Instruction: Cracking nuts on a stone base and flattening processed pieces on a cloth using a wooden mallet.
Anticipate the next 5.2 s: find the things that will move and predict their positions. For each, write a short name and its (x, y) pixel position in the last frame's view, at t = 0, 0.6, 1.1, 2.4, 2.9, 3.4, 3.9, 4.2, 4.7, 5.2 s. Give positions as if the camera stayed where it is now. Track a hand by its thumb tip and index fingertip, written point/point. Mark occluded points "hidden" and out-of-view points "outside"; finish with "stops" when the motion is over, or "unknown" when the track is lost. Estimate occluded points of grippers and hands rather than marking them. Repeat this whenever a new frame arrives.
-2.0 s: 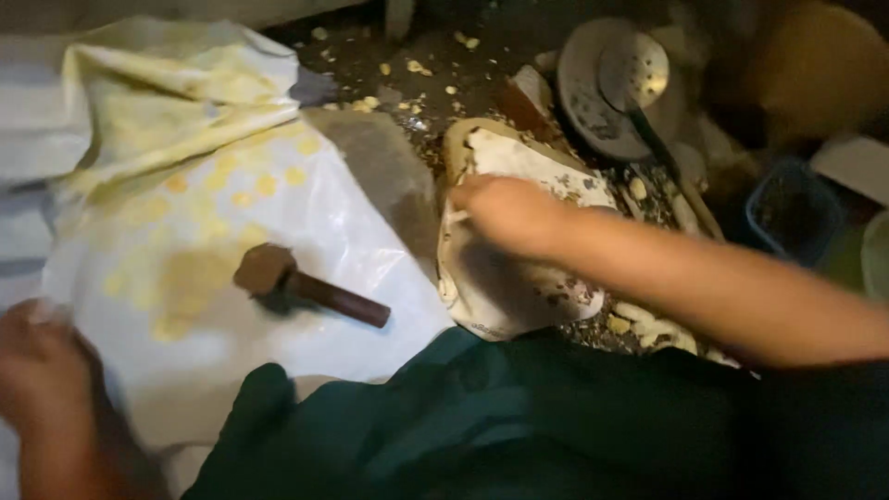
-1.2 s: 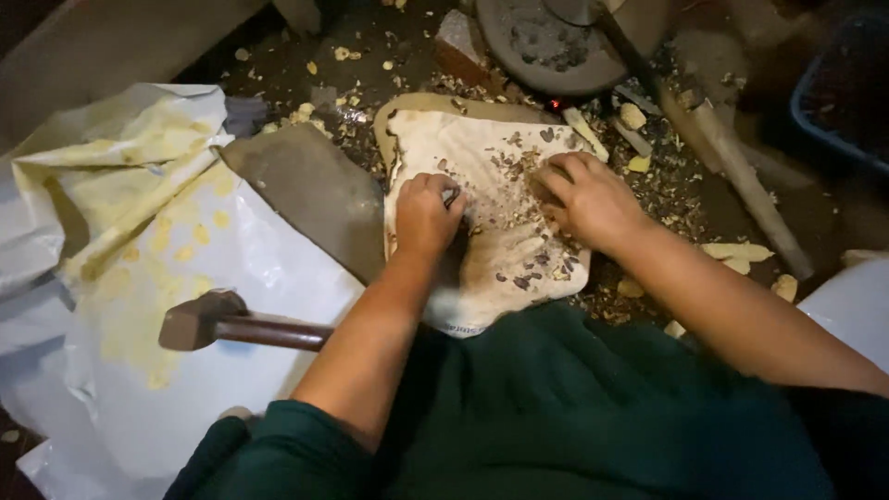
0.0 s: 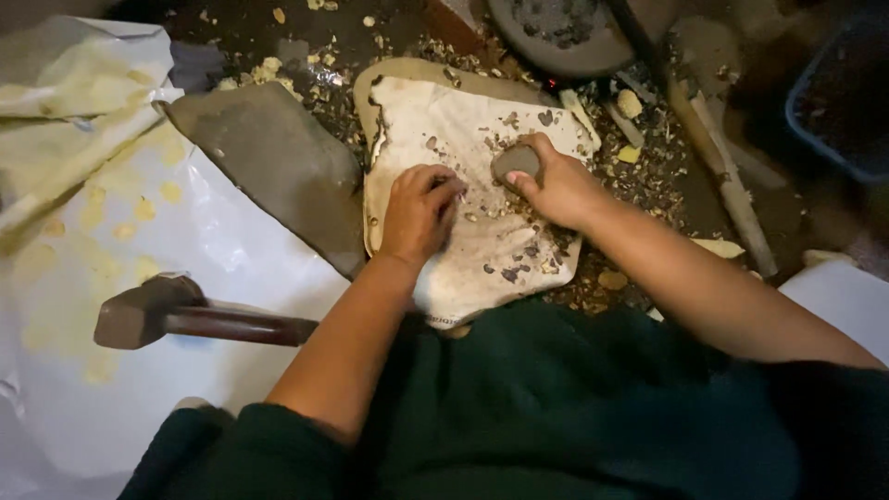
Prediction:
round grey stone: (515, 164) (498, 186) (466, 187) (468, 183) (475, 197) (470, 175) (463, 187) (444, 199) (476, 189) (470, 168)
handful of dark nuts: hidden (442, 182) (435, 185) (431, 188) (435, 199) (433, 195) (433, 191) (433, 194) (433, 199) (426, 189)
left hand: (456, 203)/(462, 190) (441, 191)/(443, 177) (440, 195)/(435, 172) (435, 199)/(434, 180) (451, 203)/(447, 193) (435, 208)/(437, 188) (431, 201)/(436, 190) (429, 208)/(433, 185) (449, 200)/(442, 192) (433, 199)/(430, 178)
right hand: (506, 181)/(518, 147) (495, 211)/(488, 176) (473, 209)/(464, 172) (474, 200)/(472, 162) (480, 218)/(481, 185) (469, 194)/(474, 158) (474, 208)/(466, 171) (448, 221)/(441, 188) (482, 212)/(475, 170) (472, 187)/(480, 155)

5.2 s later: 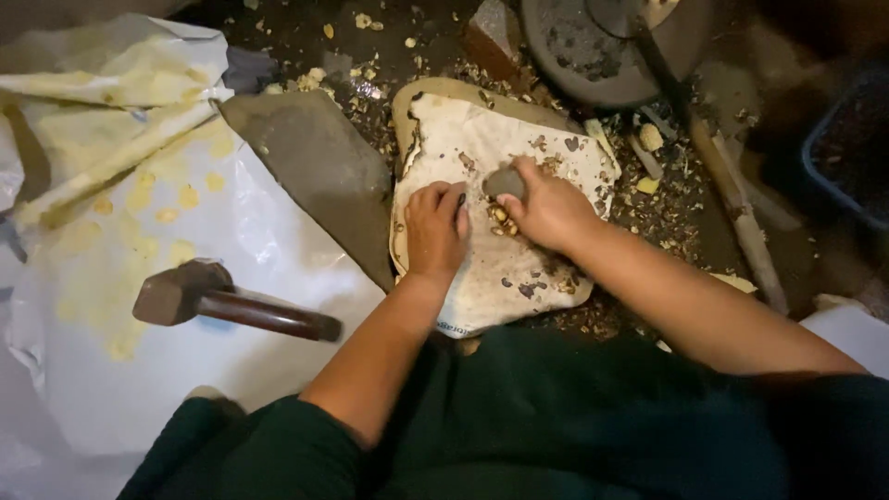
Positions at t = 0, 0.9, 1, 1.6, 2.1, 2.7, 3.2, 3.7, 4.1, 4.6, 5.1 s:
round grey stone: (504, 183) (494, 182) (496, 184) (478, 184) (487, 186) (509, 161) (580, 146) (509, 156) stops
handful of dark nuts: (460, 200) (461, 207) (453, 211) (450, 201) (457, 208) hidden hidden hidden hidden hidden (442, 213)
left hand: (466, 210)/(465, 189) (464, 216)/(466, 201) (464, 215)/(462, 201) (459, 209)/(456, 193) (467, 215)/(466, 195) (458, 210)/(467, 196) (453, 194)/(463, 182) (474, 208)/(480, 198) (477, 211)/(493, 205) (492, 197)/(493, 199) (484, 215)/(498, 204)
right hand: (506, 201)/(515, 171) (496, 203)/(500, 174) (497, 201)/(507, 173) (481, 201)/(485, 162) (487, 202)/(501, 179) (517, 185)/(487, 140) (571, 180)/(581, 110) (527, 166)/(522, 140) (530, 237)/(528, 223) (536, 226)/(540, 215) (528, 225)/(527, 215)

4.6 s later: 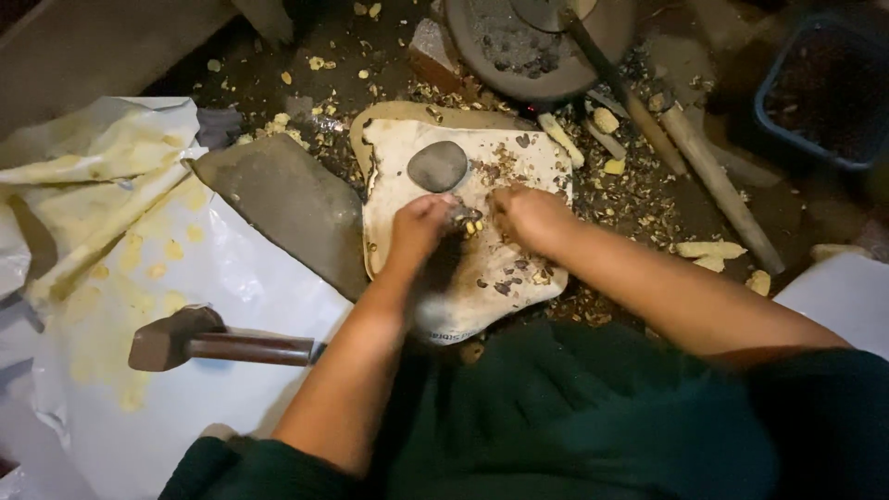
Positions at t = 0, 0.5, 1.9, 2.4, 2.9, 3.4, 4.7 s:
brown mallet: (203, 344) (203, 344) (203, 344) (203, 344) (203, 344) (203, 344) (151, 264)
handful of yellow kernels: (472, 225) (476, 227) (467, 232) (467, 216) (518, 201) hidden hidden
left hand: (455, 203)/(456, 204) (450, 221)/(462, 209) (457, 195)/(475, 199) (447, 193)/(464, 178) (484, 211)/(480, 154) (308, 219)/(320, 204) (181, 312)/(177, 312)
right hand: (502, 224)/(505, 212) (490, 225)/(488, 215) (471, 218)/(470, 208) (535, 120)/(529, 129) (509, 175)/(504, 178) (303, 275)/(293, 278) (195, 299)/(208, 280)

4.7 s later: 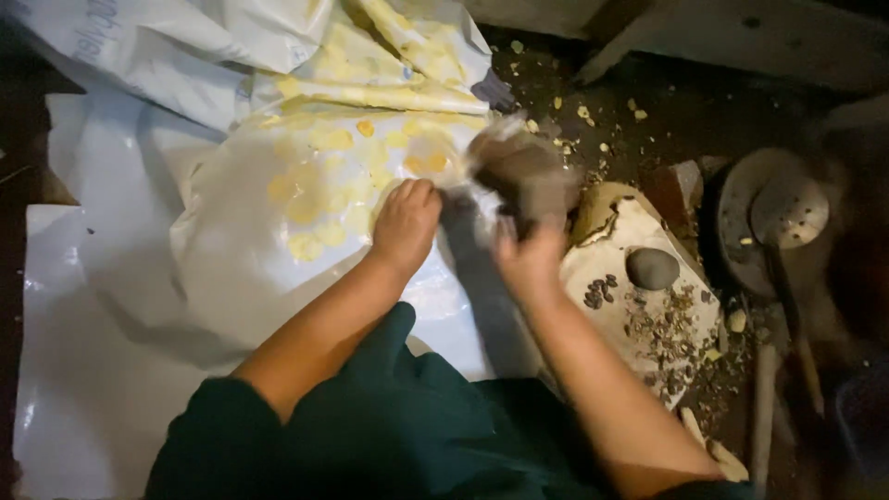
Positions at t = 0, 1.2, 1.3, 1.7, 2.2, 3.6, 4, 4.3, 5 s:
brown mallet: (521, 181) (457, 196) (455, 200) (485, 158) (479, 180) (487, 191) (448, 238) (463, 198) (454, 237)
left hand: (444, 208)/(438, 204) (401, 201)/(403, 190) (416, 246)/(405, 218) (408, 247)/(407, 235) (409, 238)/(407, 225) (401, 244)/(399, 203) (376, 236)/(364, 206) (378, 232)/(368, 205) (398, 238)/(373, 201)
right hand: (502, 223)/(522, 221) (452, 221)/(477, 212) (451, 229)/(475, 218) (465, 184)/(497, 176) (461, 215)/(495, 208) (471, 221)/(502, 238) (447, 261)/(471, 252) (447, 227)/(481, 215) (452, 260)/(477, 237)

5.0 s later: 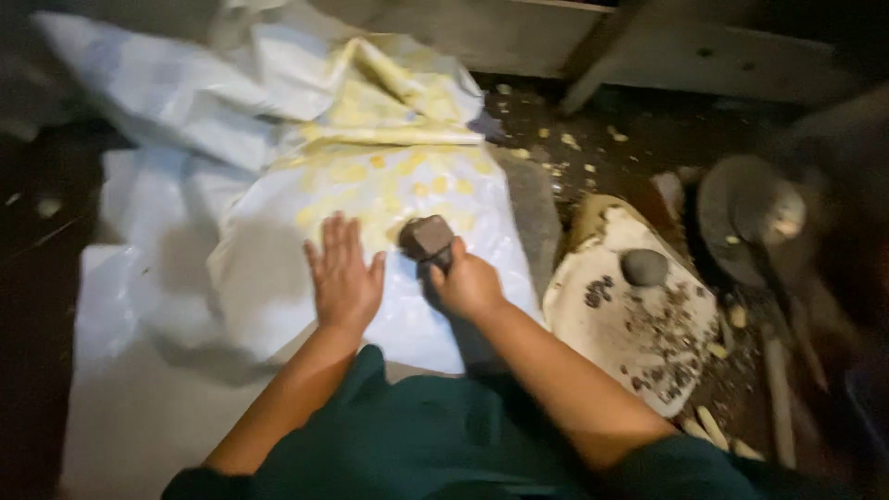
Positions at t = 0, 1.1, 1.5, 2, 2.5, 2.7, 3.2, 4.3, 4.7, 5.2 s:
round grey stone: (643, 267) (643, 267) (643, 267) (651, 274) (652, 322) (665, 321) (658, 316) (638, 304) (624, 307) (640, 297)
brown mallet: (432, 247) (494, 237) stops
handful of dark nuts: (599, 292) (599, 292) (599, 292) (606, 302) (614, 313) (625, 312) (614, 304) (605, 299) (605, 297) (598, 298)
left hand: (382, 256)/(355, 225) (470, 201)/(496, 150) (620, 257)/(626, 247) (614, 316)/(626, 304) (619, 316)/(627, 312) (628, 317)/(630, 312) (619, 307)/(629, 301) (611, 305)/(615, 302) (615, 303)/(616, 294) (609, 308)/(616, 290)
right hand: (433, 271)/(455, 248) (628, 350)/(634, 309) (669, 327)/(676, 318) (664, 303)/(674, 283) (660, 336)/(666, 306) (670, 335)/(681, 308) (668, 327)/(675, 308) (650, 319)/(656, 299) (637, 321)/(646, 297) (653, 316)/(660, 293)

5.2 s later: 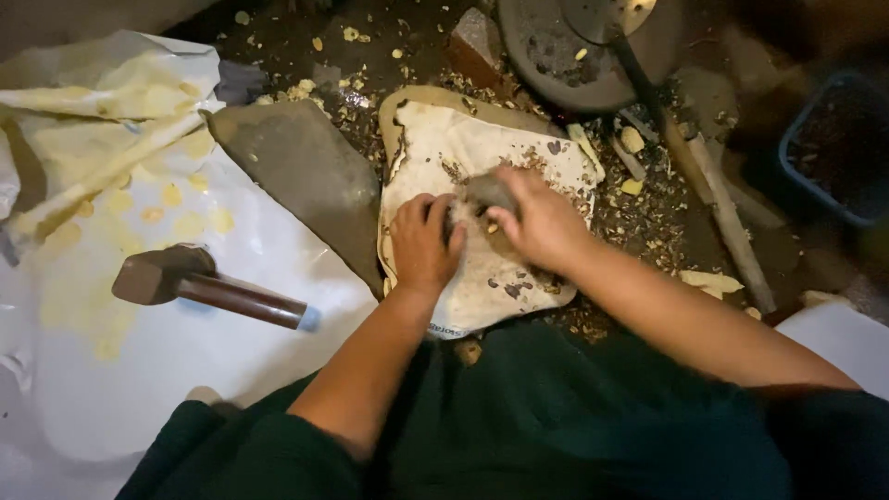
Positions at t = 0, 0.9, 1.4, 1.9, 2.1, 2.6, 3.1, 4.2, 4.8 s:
round grey stone: (488, 193) (483, 195) (517, 208) (497, 194) (504, 195) (475, 199) (480, 205) (481, 216) (491, 187)
left hand: (461, 226)/(455, 204) (444, 225)/(450, 205) (485, 219)/(484, 212) (456, 222)/(458, 210) (454, 221)/(456, 210) (454, 220)/(452, 202) (449, 220)/(455, 208) (460, 214)/(455, 208) (448, 218)/(456, 208)
right hand: (495, 218)/(495, 182) (492, 212)/(488, 178) (521, 229)/(524, 202) (502, 217)/(502, 185) (505, 219)/(510, 189) (482, 222)/(480, 191) (488, 227)/(488, 192) (490, 236)/(481, 200) (494, 211)/(494, 177)

